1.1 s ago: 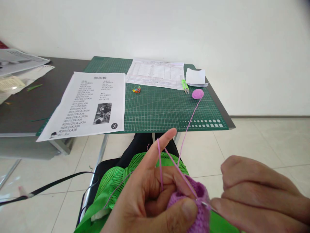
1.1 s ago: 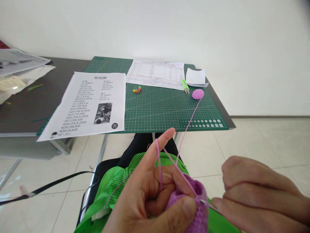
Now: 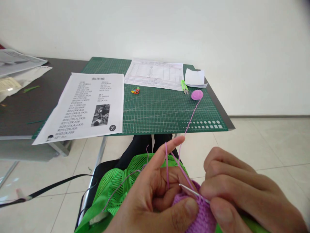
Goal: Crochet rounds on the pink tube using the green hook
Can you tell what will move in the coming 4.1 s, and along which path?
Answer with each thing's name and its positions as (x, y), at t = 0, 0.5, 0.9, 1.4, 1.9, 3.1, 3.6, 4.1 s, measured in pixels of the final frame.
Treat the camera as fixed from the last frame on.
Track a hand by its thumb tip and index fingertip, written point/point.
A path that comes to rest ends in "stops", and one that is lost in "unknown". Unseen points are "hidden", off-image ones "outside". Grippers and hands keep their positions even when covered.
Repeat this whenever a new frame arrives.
pink crocheted tube: (198, 210) (183, 176) (191, 200) (208, 214) (208, 213) (197, 181) (199, 180) (210, 213)
green-handled crochet hook: (218, 207) (212, 210) (227, 223) outside outside (242, 200) (258, 194) (279, 216)
left hand: (201, 195)/(184, 138) (191, 181)/(164, 138) (196, 188)/(179, 140) (203, 213)/(185, 144) (208, 212)/(189, 147) unknown
right hand: (207, 186)/(209, 210) (184, 171)/(194, 200) (206, 202)/(198, 195) outside/(230, 225) unknown

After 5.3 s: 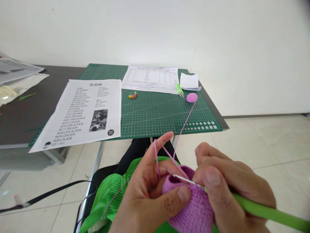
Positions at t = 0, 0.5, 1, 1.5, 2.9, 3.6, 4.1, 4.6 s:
pink crocheted tube: (190, 204) (193, 208) (199, 217) (201, 220) (187, 220) (190, 224) (194, 221) (186, 207)
green-handled crochet hook: (240, 203) (242, 211) (244, 220) (245, 227) (225, 229) (225, 227) (225, 225) (226, 217)
left hand: (191, 187)/(169, 136) (191, 187)/(163, 129) (206, 207)/(173, 132) (209, 209)/(173, 132) (193, 200)/(169, 137) (200, 204)/(174, 138) (202, 209)/(179, 140) (194, 189)/(164, 136)
right hand: (199, 166)/(202, 202) (204, 187)/(200, 199) (232, 222)/(217, 229) outside/(217, 226) (200, 216)/(191, 208) outside/(221, 232) (213, 232)/(208, 217) (195, 180)/(206, 216)

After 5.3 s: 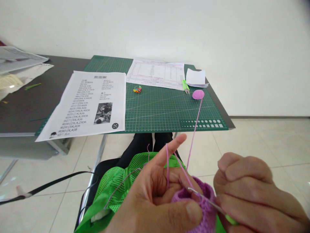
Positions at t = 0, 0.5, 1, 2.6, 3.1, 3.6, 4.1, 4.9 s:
pink crocheted tube: (198, 207) (205, 211) (198, 206) (196, 180) (217, 199) (214, 204) (210, 208) (201, 201)
green-handled crochet hook: (229, 218) (253, 229) (267, 215) (253, 182) (277, 190) (277, 206) (257, 189) (244, 178)
left hand: (207, 205)/(184, 137) (210, 223)/(193, 139) (217, 202)/(186, 136) (143, 150)/(150, 139) (108, 138)/(116, 122) (189, 232)/(199, 208) (203, 231)/(172, 221) (164, 168)/(176, 182)

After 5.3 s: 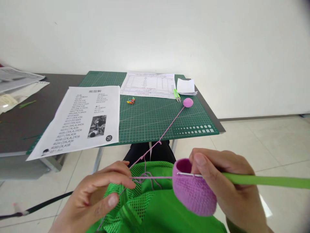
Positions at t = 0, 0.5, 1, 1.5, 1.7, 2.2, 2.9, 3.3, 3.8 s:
pink crocheted tube: (194, 188) (198, 201) (188, 221) (181, 203) (179, 196) (178, 191) (176, 196) (169, 183) (175, 196)
green-handled crochet hook: (242, 179) (226, 171) (212, 186) (222, 201) (227, 208) (220, 205) (210, 217) (199, 206) (206, 213)
right hand: (194, 159)/(209, 190) (187, 162)/(197, 191) (174, 179)/(189, 210) unknown

